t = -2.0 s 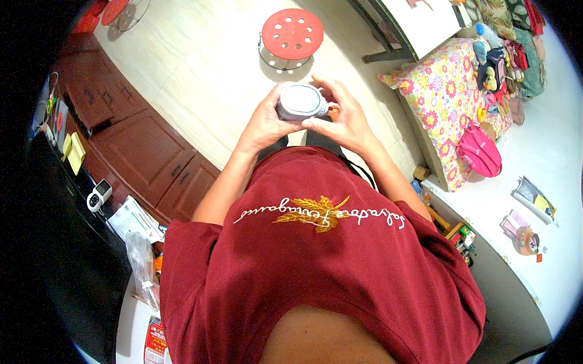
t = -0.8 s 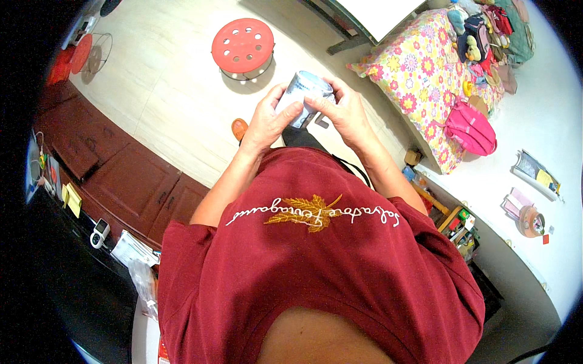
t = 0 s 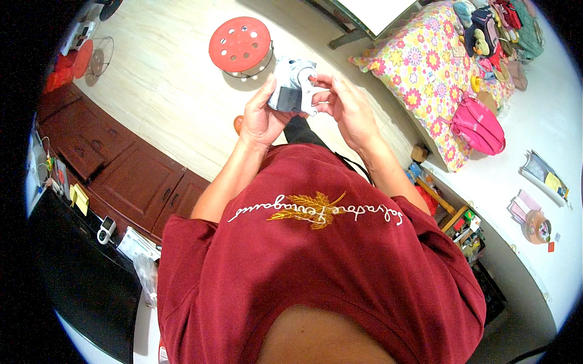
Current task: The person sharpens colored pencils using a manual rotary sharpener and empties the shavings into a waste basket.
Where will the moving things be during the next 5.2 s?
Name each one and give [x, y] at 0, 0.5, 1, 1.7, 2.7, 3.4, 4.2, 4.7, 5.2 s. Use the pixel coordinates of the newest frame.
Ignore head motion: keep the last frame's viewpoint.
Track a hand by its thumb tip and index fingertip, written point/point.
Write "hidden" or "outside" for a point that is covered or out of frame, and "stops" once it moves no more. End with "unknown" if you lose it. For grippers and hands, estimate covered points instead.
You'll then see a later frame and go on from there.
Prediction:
blue hand-crank pencil sharpener: [294, 86] [347, 48] [423, 73] [429, 8] outside [369, 14] outside [385, 2] [370, 20]
clear plastic shavings drawer: [289, 99] [346, 66] hidden hidden hidden [373, 11] outside outside [379, 9]
left hand: [264, 72]/[295, 68] [316, 25]/[367, 41] [427, 85]/[415, 59] [441, 25]/[430, 4] [441, 3]/outside [367, 12]/[361, 6] outside [399, 4]/outside [381, 18]/[358, 16]
right hand: [339, 73]/[313, 76] [411, 88]/[390, 84] [432, 91]/[433, 72] [442, 28]/[436, 21] outside [409, 7]/[390, 3] outside outside [382, 21]/[366, 15]

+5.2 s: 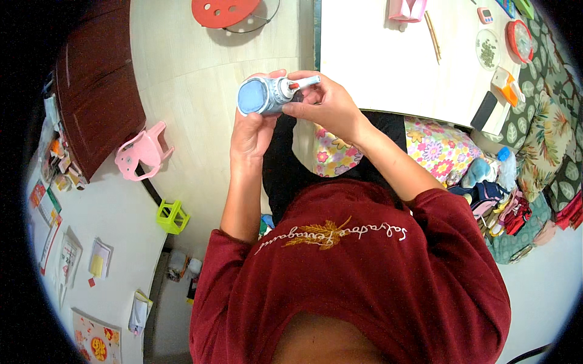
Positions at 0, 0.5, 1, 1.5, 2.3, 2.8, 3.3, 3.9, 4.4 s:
blue hand-crank pencil sharpener: [266, 96] [299, 80] [329, 100] [367, 135] [368, 98] [359, 89] [352, 101] [344, 76] [353, 92]
clear plastic shavings drawer: [314, 88] [318, 84] [342, 102] [371, 126] [382, 100] [382, 94] [397, 116] [420, 109] [403, 120]
left hand: [252, 113]/[266, 74] [277, 70]/[300, 63] [312, 94]/[328, 75] [354, 117]/[365, 105] [365, 85]/[363, 70] [352, 76]/[357, 67] [334, 85]/[357, 80] [337, 62]/[336, 52] [325, 85]/[326, 68]
right hand: [288, 109]/[289, 80] [322, 63]/[318, 58] [347, 94]/[343, 85] [374, 144]/[376, 122] [379, 108]/[386, 93] [387, 101]/[391, 86] [399, 121]/[406, 108] [419, 114]/[431, 104] [403, 125]/[412, 116]

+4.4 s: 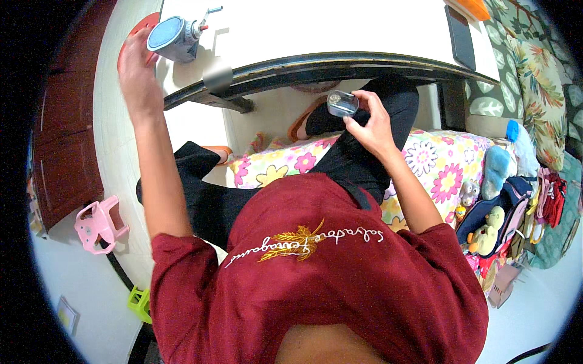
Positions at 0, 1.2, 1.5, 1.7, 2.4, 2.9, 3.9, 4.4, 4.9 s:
blue hand-crank pencil sharpener: [176, 40] [176, 40] [176, 40] [176, 40] [166, 52] [115, 175] [125, 140] [152, 94] [138, 95]
clear plastic shavings drawer: [343, 104] [323, 96] [316, 94] [332, 3] outside stops
left hand: [133, 48]/[148, 34] [188, 175]/[189, 170] [188, 161]/[190, 155] [175, 127]/[151, 114] [187, 62]/[165, 39] [126, 179]/[106, 167] [132, 145]/[122, 138] [156, 104]/[144, 89] [149, 100]/[135, 86]
right hand: [349, 117]/[356, 93] [327, 56]/[331, 49] [329, 98]/[336, 70] [329, 13]/outside [295, 107]/[296, 101] [316, 74]/[312, 79] [260, 117]/[265, 114] [248, 78]/[267, 25] [123, 99]/[119, 81]

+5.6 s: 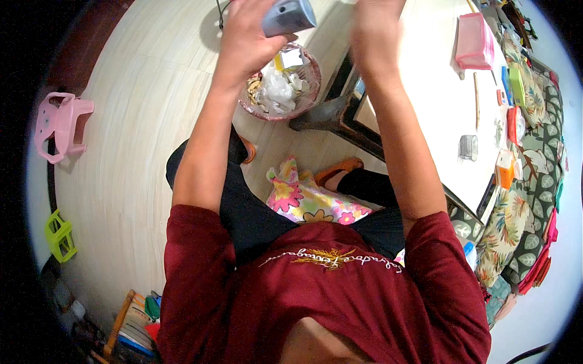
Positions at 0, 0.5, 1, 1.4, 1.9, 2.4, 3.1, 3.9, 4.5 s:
blue hand-crank pencil sharpener: [288, 17] [279, 9] [306, 22] [308, 26] [311, 23] [281, 10] [284, 19] [292, 17] [308, 19]
left hand: [286, 37]/outside [291, 28]/outside [298, 37]/[320, 2] [310, 34]/outside [316, 28]/outside [271, 13]/outside [254, 8]/[290, 10] [297, 38]/outside [299, 35]/[321, 3]
right hand: [303, 11]/outside outside [351, 6]/outside [334, 7]/outside outside [373, 1]/outside [329, 16]/[329, 15] [337, 28]/[336, 4] [328, 3]/outside

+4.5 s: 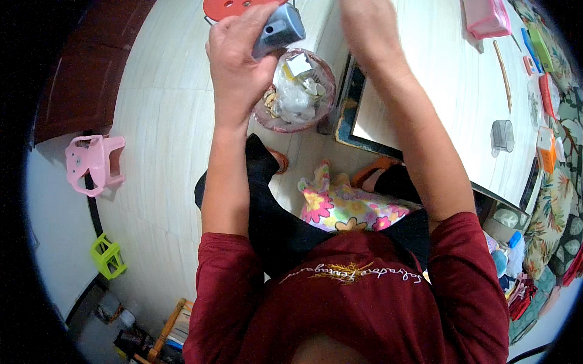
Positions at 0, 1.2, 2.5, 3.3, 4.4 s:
blue hand-crank pencil sharpener: [278, 30] [274, 29] [271, 40] [267, 34] [257, 56]
left hand: [279, 49]/[283, 9] [293, 37]/[276, 2] [306, 33]/[285, 1] [237, 25]/[263, 14] [227, 47]/[264, 44]
right hand: [288, 7]/outside outside [272, 24]/outside outside [296, 26]/[309, 26]

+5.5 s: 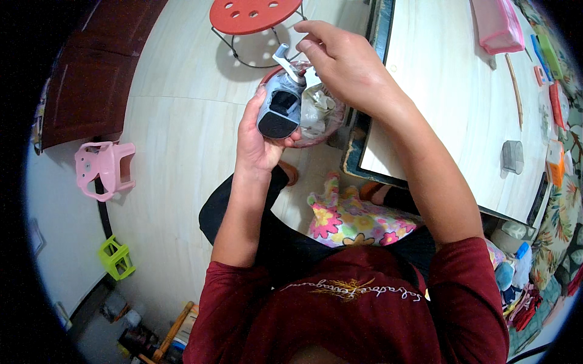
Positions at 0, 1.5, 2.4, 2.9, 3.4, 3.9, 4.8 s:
blue hand-crank pencil sharpener: [281, 103] [273, 112] [288, 60] [286, 58] [278, 63] [280, 52] [284, 30]
left hand: [257, 90]/[286, 91] [243, 98]/[258, 70] [293, 68]/[282, 28] [300, 62]/[281, 21] [303, 59]/[279, 18] [166, 67]/[202, 30] [180, 67]/[217, 34]
right hand: [304, 42]/[301, 28] [301, 36]/[286, 16] [292, 32]/[312, 1] [306, 18]/[321, 2] [283, 54]/[297, 10] [307, 4]/outside [281, 43]/[306, 6]

